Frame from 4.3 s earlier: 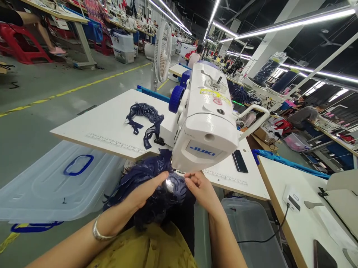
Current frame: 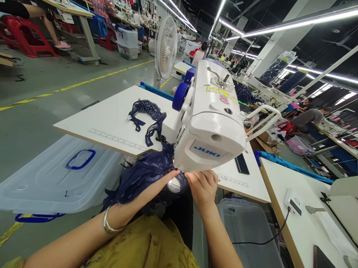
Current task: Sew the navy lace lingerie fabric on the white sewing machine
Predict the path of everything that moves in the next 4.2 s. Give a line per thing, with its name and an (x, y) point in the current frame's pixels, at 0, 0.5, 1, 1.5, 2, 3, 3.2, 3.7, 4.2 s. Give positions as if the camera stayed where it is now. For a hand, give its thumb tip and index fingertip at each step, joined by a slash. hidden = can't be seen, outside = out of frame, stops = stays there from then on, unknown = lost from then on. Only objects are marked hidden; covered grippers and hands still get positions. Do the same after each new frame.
navy lace lingerie fabric bundle: (148, 180) (150, 178) (154, 179) (155, 181) (155, 181) (147, 194) (146, 195) (143, 200) (142, 203)
right hand: (188, 175)/(186, 174) (185, 171)/(187, 163) (191, 173)/(189, 167) (193, 174)/(194, 172) (193, 174)/(193, 169) (192, 174)/(192, 165) (190, 174)/(190, 165) (189, 173)/(190, 163) (193, 189)/(194, 189)

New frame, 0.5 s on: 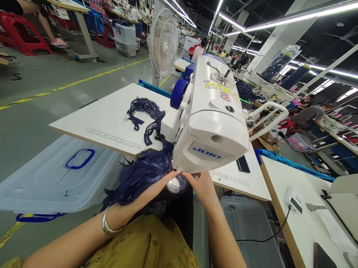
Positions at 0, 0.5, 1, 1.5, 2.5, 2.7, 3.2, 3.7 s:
navy lace lingerie fabric bundle: (148, 179) (153, 179) (154, 181) (154, 181) (146, 194) (144, 196) (142, 201) (140, 204)
right hand: (185, 171)/(186, 163) (191, 173)/(189, 167) (193, 174)/(194, 172) (193, 173)/(192, 169) (192, 174)/(192, 164) (190, 173)/(189, 164) (189, 173)/(190, 163) (193, 189)/(194, 189)

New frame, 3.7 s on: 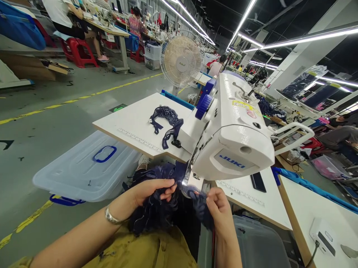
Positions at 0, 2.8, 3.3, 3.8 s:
navy lace lingerie fabric bundle: (159, 201) (168, 177) stops
left hand: (175, 181)/(171, 194) (185, 173)/(188, 173) unknown
right hand: (208, 196)/(208, 197) (217, 164)/(214, 164) (206, 178)/(204, 177) (212, 184)/(206, 180)

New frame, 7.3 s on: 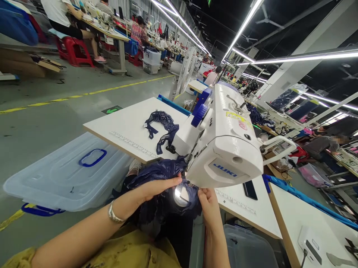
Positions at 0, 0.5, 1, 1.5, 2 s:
navy lace lingerie fabric bundle: (162, 197) (155, 204) (152, 207) (151, 211) (147, 212)
left hand: (182, 178)/(182, 181) (168, 178)/(168, 187) (157, 192)/(168, 191) (166, 201)/(168, 201) (172, 247)/(166, 251)
right hand: (199, 188)/(198, 179) (198, 189)/(197, 184) (197, 188)/(197, 182) (199, 198)/(199, 197) (178, 227)/(170, 219)

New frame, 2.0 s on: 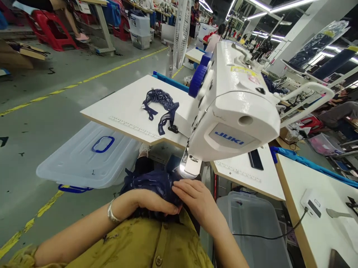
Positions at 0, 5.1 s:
navy lace lingerie fabric bundle: (154, 186) (166, 162)
right hand: (185, 197)/(176, 191) (203, 165)/(202, 158)

